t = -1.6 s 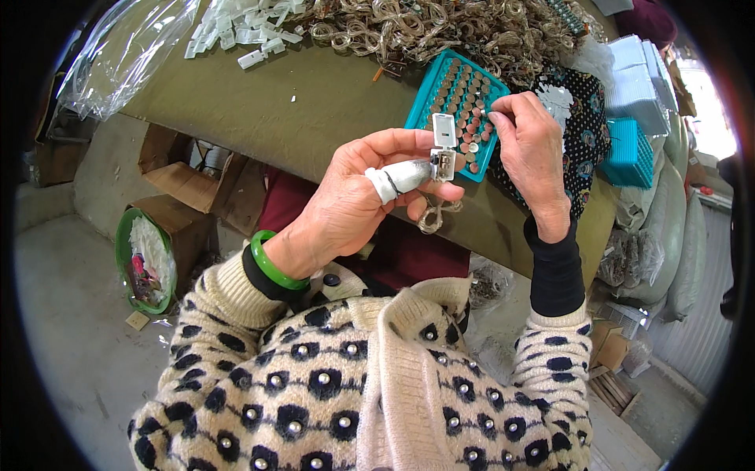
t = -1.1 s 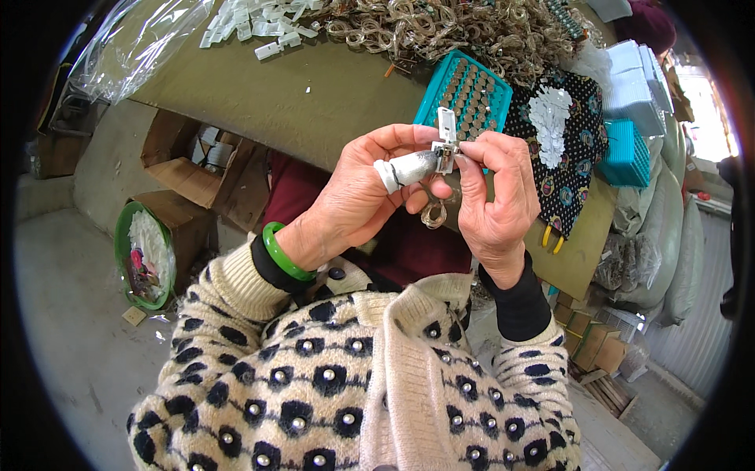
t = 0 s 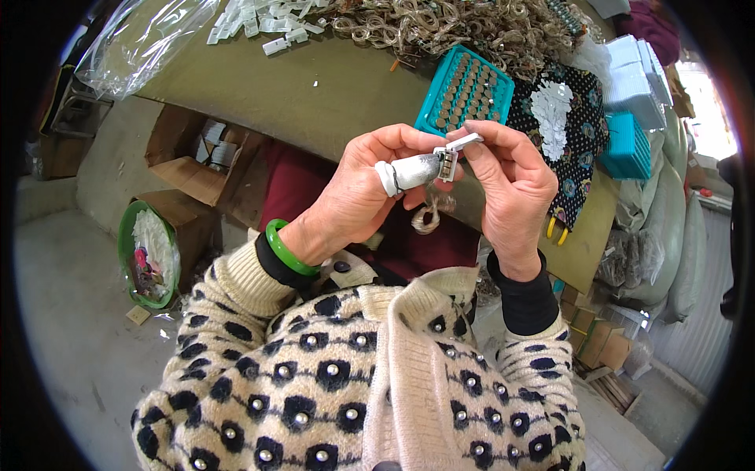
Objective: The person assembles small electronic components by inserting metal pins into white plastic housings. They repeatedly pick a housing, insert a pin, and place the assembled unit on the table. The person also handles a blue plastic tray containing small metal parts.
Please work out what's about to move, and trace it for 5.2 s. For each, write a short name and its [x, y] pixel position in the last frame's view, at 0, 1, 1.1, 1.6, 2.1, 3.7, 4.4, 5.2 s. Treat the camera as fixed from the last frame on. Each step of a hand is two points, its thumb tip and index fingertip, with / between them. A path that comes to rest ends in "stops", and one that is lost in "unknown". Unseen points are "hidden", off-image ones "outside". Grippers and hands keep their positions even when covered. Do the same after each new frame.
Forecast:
white plastic housing with coiled wire: [448, 162] [434, 172] [430, 179] [498, 73] [517, 42] hidden hidden [455, 161]
small white plastic tab: hidden hidden hidden hidden hidden [509, 141] [508, 139] [479, 150]
left hand: [426, 158]/[443, 145] [422, 159]/[430, 160] [410, 158]/[428, 155] [379, 209]/[377, 207] [384, 213]/[388, 207] [379, 212]/[393, 212] [459, 164]/[476, 154] [440, 138]/[458, 142]
right hand: [467, 144]/[467, 119] [427, 173]/[441, 146] [431, 179]/[441, 151] [508, 189]/[522, 176] [505, 208]/[518, 185] [533, 171]/[537, 166] [512, 141]/[515, 136] [482, 158]/[486, 152]

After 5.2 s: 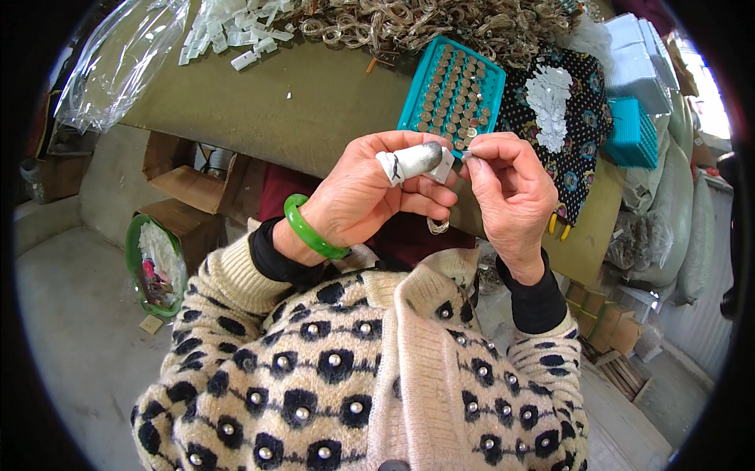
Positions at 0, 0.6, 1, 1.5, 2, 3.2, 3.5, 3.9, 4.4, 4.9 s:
white plastic housing with coiled wire: [441, 166] [435, 160] outside hidden hidden outside outside outside [388, 133] [406, 142]
small white plastic tab: [466, 155] [459, 160] [486, 178] [518, 200] [538, 221] outside outside outside hidden hidden
left hand: [422, 144]/[444, 144] [416, 140]/[438, 136] outside unknown
right hand: [471, 160]/[474, 154] [471, 164]/[472, 157] [494, 164]/[499, 160] [520, 192]/[526, 191] [533, 209]/[537, 212] outside outside outside [415, 130]/[416, 122] [426, 142]/[427, 135]

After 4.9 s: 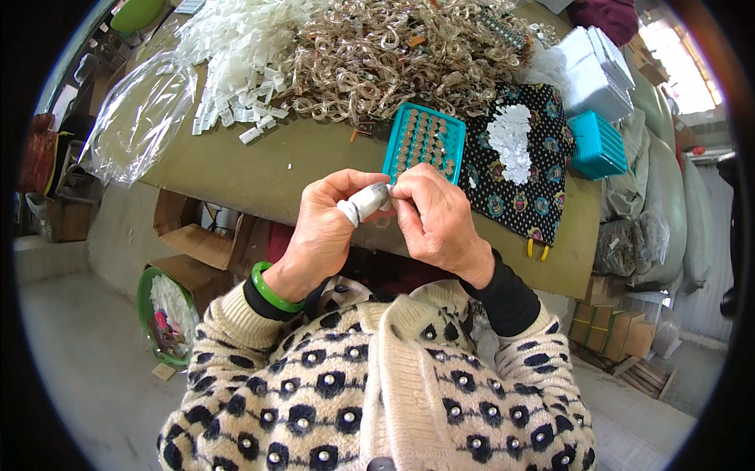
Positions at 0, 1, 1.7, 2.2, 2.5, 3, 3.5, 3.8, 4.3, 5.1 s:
white plastic housing with coiled wire: [385, 199] [355, 185] [351, 188] [347, 147] [348, 162] [348, 187] [348, 211] [334, 222] hidden hidden
white hinged plastic housing: [250, 134] [250, 134] [250, 134] [250, 134] [250, 134] [250, 134] [250, 134] [250, 134] [285, 142] [365, 164]
coiled wire light string with switch: hidden [425, 37] [501, 0] [443, 39] [384, 137] [393, 151] [383, 178] [365, 201] [357, 188] [383, 160]
left hand: [378, 188]/[384, 179] [342, 174]/[351, 158] [343, 176]/[348, 168] [333, 139]/[343, 123] [374, 140]/[372, 121] [371, 159]/[375, 144] [341, 179]/[366, 181] [326, 186]/[349, 206] [247, 136]/[239, 132] [374, 176]/[361, 156]
right hand: [401, 197]/[399, 192] [426, 41]/[426, 37] outside [450, 41]/[440, 31] [388, 142]/[389, 121] [395, 160]/[398, 136] [394, 184]/[394, 176] [388, 205]/[393, 200] [368, 195]/[368, 187] [389, 170]/[389, 156]

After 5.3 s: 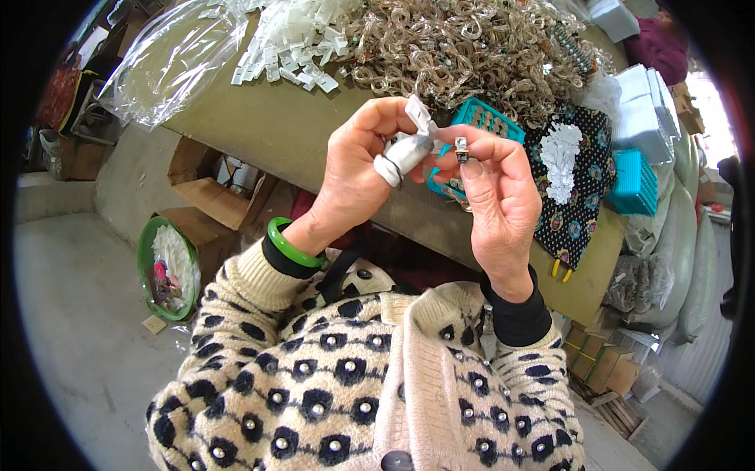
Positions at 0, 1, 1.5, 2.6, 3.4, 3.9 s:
white hinged plastic housing: [420, 118] [447, 137] [438, 137] [424, 139] [424, 169] [439, 161]
coiled wire light string with switch: [462, 151] [455, 155] [449, 164] [427, 171] [427, 213] [440, 208]
left hand: [421, 142]/[422, 126] [431, 162]/[438, 137] [431, 162]/[432, 141] [412, 149]/[420, 127] [414, 176]/[423, 168] [430, 169]/[435, 161]
right hand: [463, 162]/[464, 148] [464, 163]/[462, 160] [451, 175]/[458, 166] [437, 176]/[440, 180] [502, 130]/[507, 130] [515, 144]/[517, 138]

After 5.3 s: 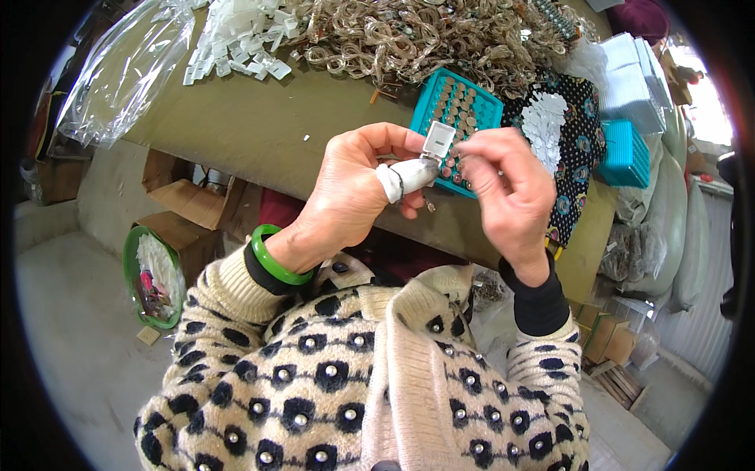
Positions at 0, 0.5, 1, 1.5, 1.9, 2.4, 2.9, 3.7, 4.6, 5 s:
white hinged plastic housing: [435, 151] [444, 137] [441, 145] [442, 155] [439, 159] [437, 163] [423, 179] [403, 161] [418, 184] [416, 185]
coiled wire light string with switch: [428, 200] [436, 187] [436, 198] [438, 195] [439, 195] [437, 185] [436, 189] [436, 198] hidden hidden
small white plastic tab: hidden hidden hidden hidden hidden hidden hidden hidden [456, 174] [431, 174]
left hand: [426, 162]/[426, 146] [407, 149]/[436, 129] [413, 153]/[430, 133] [415, 165]/[428, 153] [417, 164]/[425, 150] [408, 163]/[424, 152] [397, 170]/[409, 150] [373, 150]/[392, 132] [389, 167]/[418, 144] [395, 168]/[418, 149]
right hand: [469, 158]/[466, 147] [488, 154]/[489, 145] [458, 158]/[467, 148] [445, 170]/[454, 154] [451, 152]/[449, 110] [455, 146]/[456, 127] [415, 178]/[423, 145] [520, 161]/[521, 148] [466, 180]/[467, 174] [443, 178]/[439, 169]

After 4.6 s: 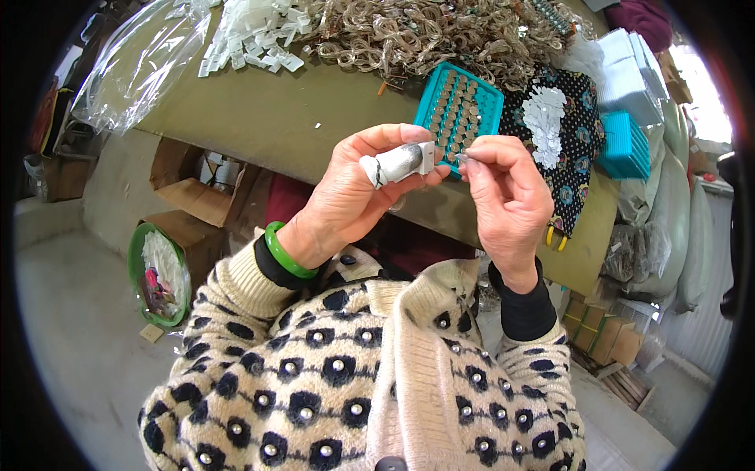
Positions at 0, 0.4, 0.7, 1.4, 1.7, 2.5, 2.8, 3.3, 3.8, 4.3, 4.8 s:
white hinged plastic housing: [425, 158] [425, 161] [423, 164] [428, 168] [347, 129] [170, 28] stops
coiled wire light string with switch: hidden hidden hidden hidden hidden hidden [499, 2] [522, 21] [528, 21] [482, 65] [436, 123]
small white plastic tab: [460, 157] [437, 156] [431, 155] hidden hidden hidden hidden hidden hidden hidden hidden
left hand: [397, 145]/[424, 128] [403, 148]/[424, 134] [405, 149]/[426, 141] [427, 161]/[436, 153] [348, 131]/[343, 113] [316, 73]/[322, 59] [383, 99]/[391, 91] [415, 75]/[421, 78] [431, 53]/[438, 54] [433, 38]/[439, 33] [406, 110]/[424, 108]
right hand: [470, 163]/[471, 156] [449, 160]/[444, 150] [442, 161]/[441, 152] [444, 171]/[442, 165] [451, 167]/[455, 159] [497, 4]/[501, 8] outside/[498, 1] outside outside [477, 70]/[481, 55] [444, 131]/[454, 113]

